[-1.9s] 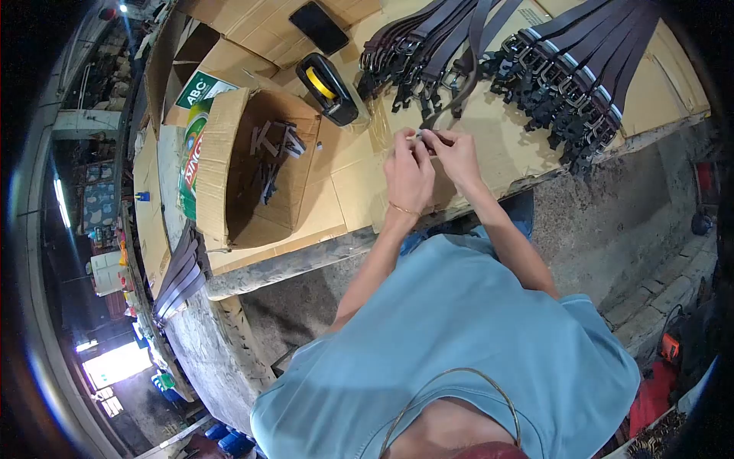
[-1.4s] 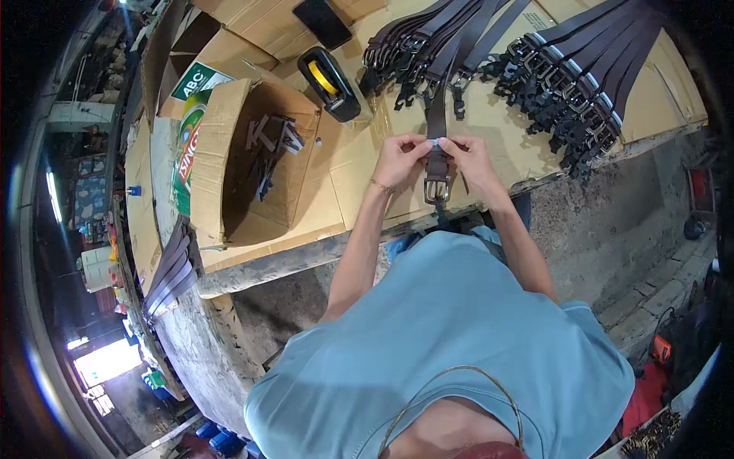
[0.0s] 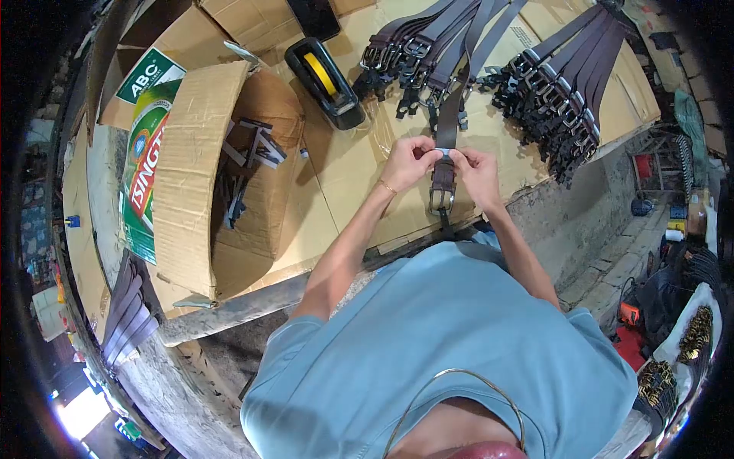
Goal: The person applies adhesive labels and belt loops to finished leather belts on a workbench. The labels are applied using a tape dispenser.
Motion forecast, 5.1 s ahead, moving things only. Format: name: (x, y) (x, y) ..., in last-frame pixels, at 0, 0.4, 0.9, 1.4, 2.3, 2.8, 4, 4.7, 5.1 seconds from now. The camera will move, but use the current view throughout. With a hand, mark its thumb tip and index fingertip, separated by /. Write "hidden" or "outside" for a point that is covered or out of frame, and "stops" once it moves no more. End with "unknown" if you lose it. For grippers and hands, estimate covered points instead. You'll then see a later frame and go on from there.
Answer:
dark brown leather belt with buckle: (448, 117) (446, 119) (447, 116) (444, 116) (448, 87) (446, 92) (447, 97) (451, 105) (435, 109)
small white and black paper label: (444, 153) (441, 154) (448, 153) (444, 153) hidden hidden hidden hidden (449, 135)
left hand: (439, 154)/(436, 155) (439, 154)/(431, 159) (444, 152)/(441, 152) (440, 151)/(431, 145) (440, 151)/(442, 128) (438, 142)/(441, 122) (437, 142)/(437, 127) (437, 143)/(435, 131) (447, 135)/(444, 127)
right hand: (451, 154)/(447, 158) (450, 155)/(447, 155) (452, 160)/(448, 160) (448, 160)/(448, 163) (343, 98)/(346, 99) (346, 103)/(347, 99) (354, 116)/(345, 105) (363, 132)/(346, 114) (454, 120)/(453, 119)

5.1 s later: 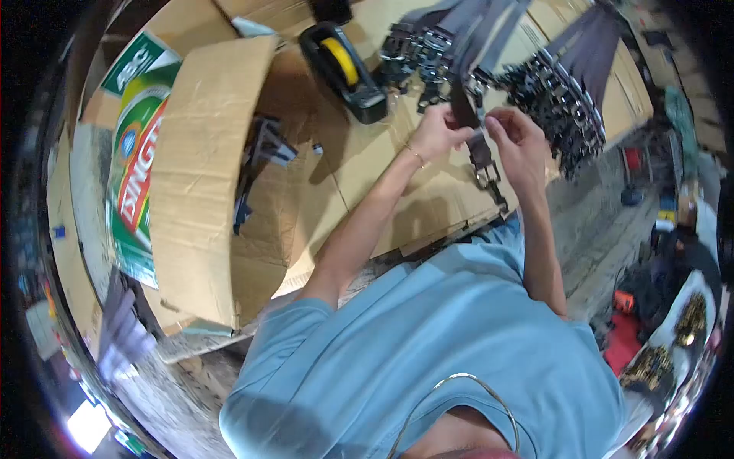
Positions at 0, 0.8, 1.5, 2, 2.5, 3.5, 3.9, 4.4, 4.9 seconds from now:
dark brown leather belt with buckle: (461, 106) (447, 91) (445, 89) (444, 89) (447, 81) stops
small white and black paper label: (475, 133) (473, 118) (472, 118) stops
left hand: (474, 133)/(470, 125) (469, 117)/(465, 108) (467, 117)/(465, 108) (467, 116)/(465, 108) (466, 115)/(465, 107) stops
right hand: (490, 119)/(487, 118) (484, 122)/(479, 117) (484, 119)/(478, 117) (481, 118)/(475, 116) (478, 119)/(475, 113) (479, 114)/(474, 112) (479, 114)/(474, 112) (475, 116)/(475, 112) (471, 119)/(476, 113)

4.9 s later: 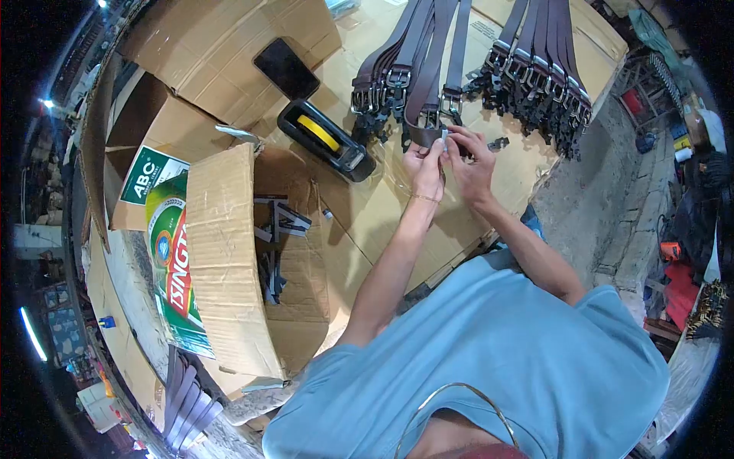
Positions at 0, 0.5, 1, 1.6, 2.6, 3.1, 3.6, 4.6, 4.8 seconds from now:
dark brown leather belt with buckle: (413, 117) (416, 116) (415, 114) (419, 113) (421, 111) (422, 106) (427, 100) (465, 115) (467, 123)
small white and black paper label: (445, 138) (446, 137) (447, 137) (454, 142) (455, 142) (459, 142) (458, 153) (473, 153) (473, 155)
left hand: (440, 140)/(435, 132) (441, 139)/(436, 134) (442, 140)/(437, 135) (449, 143)/(440, 138) (455, 146)/(446, 139) (458, 142)/(456, 148) (453, 147)/(449, 151) (458, 158)/(453, 154) (468, 171)/(464, 166)
right hand: (449, 143)/(451, 136) (452, 146)/(453, 137) (456, 142)/(460, 129) (460, 133)/(456, 126) (464, 136)/(463, 131) (466, 135)/(465, 130) (465, 144)/(458, 145) (478, 154)/(480, 157) (478, 157)/(479, 157)

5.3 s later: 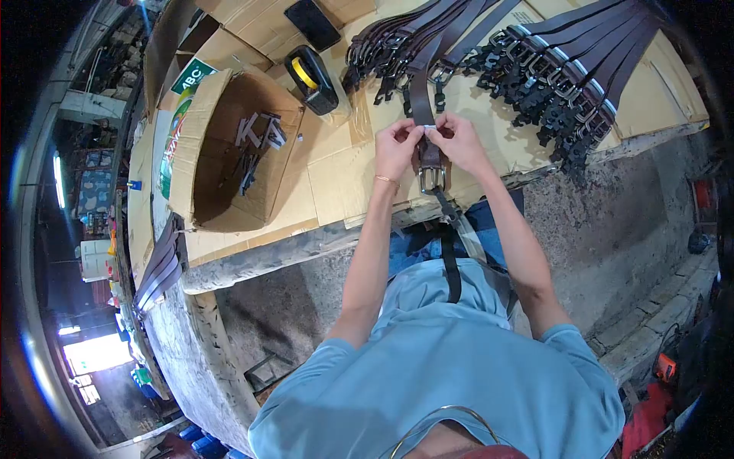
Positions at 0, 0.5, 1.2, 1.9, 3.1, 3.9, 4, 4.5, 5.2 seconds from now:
dark brown leather belt with buckle: (420, 98) (414, 100) (413, 100) (446, 106) (452, 116) (455, 132) (458, 132) (461, 134) (457, 139)
small white and black paper label: (428, 129) (424, 129) (425, 140) (440, 154) (443, 163) (453, 163) (457, 163) (461, 163) (455, 170)
left hand: (421, 129)/(418, 126) (417, 130)/(411, 127) (415, 139)/(418, 138) (425, 161)/(450, 161) (428, 164)/(456, 174) (439, 175)/(443, 168) (443, 173)/(446, 167) (452, 174)/(453, 168) (450, 176)/(450, 172)
right hand: (429, 131)/(436, 130) (431, 138)/(430, 132) (432, 142)/(426, 139) (444, 120)/(449, 112) (452, 126)/(455, 114) (464, 167)/(461, 164) (467, 168)/(464, 164) (475, 167)/(472, 157) (468, 175)/(465, 165)

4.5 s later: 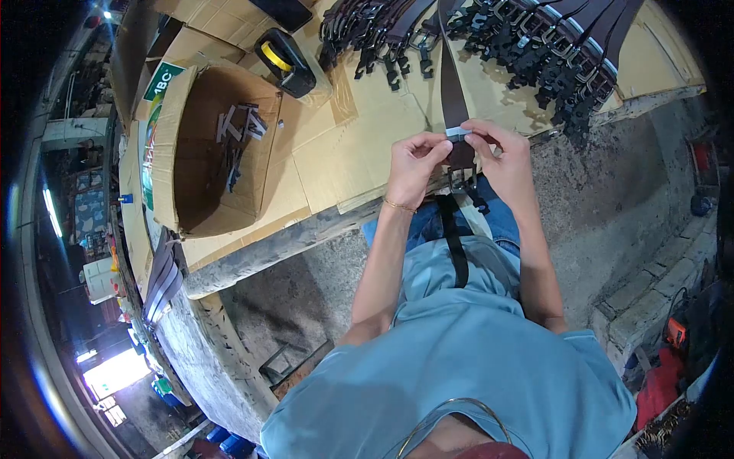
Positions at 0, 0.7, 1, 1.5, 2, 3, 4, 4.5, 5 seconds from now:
dark brown leather belt with buckle: (453, 101) (450, 106) (443, 105) (444, 107) (443, 106) (439, 115) (438, 109) stops
small white and black paper label: (456, 133) (450, 141) (448, 138) (447, 140) (447, 138) (443, 139) (444, 133) stops
right hand: (473, 136)/(469, 125) (465, 145)/(461, 135) (463, 141)/(459, 131) (463, 143)/(458, 135) (463, 144)/(461, 134) (452, 138)/(449, 129) (446, 135)/(450, 128) (449, 135)/(449, 129) (454, 133)/(453, 131)

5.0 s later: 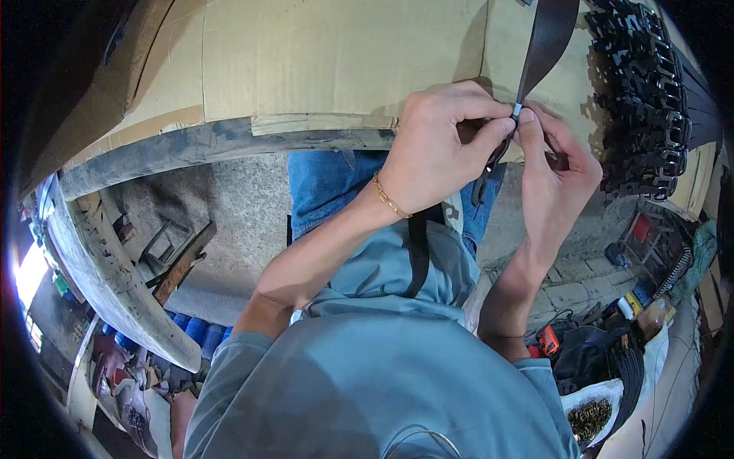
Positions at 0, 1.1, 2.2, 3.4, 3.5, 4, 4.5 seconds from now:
left hand: (501, 128)/(504, 118) (494, 113)/(499, 90) (491, 113)/(499, 97) stops
right hand: (530, 117)/(527, 108) (531, 121)/(543, 113) (523, 128)/(527, 112) (529, 119)/(530, 108) (527, 117)/(529, 108) (526, 122)/(537, 111) (524, 128)/(526, 113)

